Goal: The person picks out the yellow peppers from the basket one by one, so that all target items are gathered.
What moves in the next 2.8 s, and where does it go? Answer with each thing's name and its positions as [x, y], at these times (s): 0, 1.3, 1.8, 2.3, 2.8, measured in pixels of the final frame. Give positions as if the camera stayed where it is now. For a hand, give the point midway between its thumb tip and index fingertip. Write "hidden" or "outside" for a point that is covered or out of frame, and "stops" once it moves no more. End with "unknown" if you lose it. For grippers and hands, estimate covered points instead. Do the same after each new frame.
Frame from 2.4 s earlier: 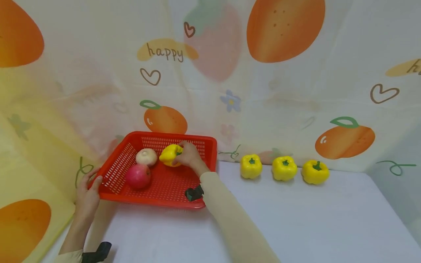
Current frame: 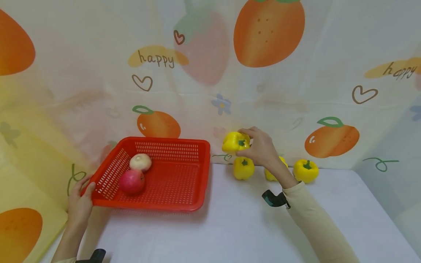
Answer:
yellow bell pepper: [236, 143] [329, 154] [338, 167] [336, 169] [334, 170]
right hand: [233, 142] [327, 153] [338, 166] unknown

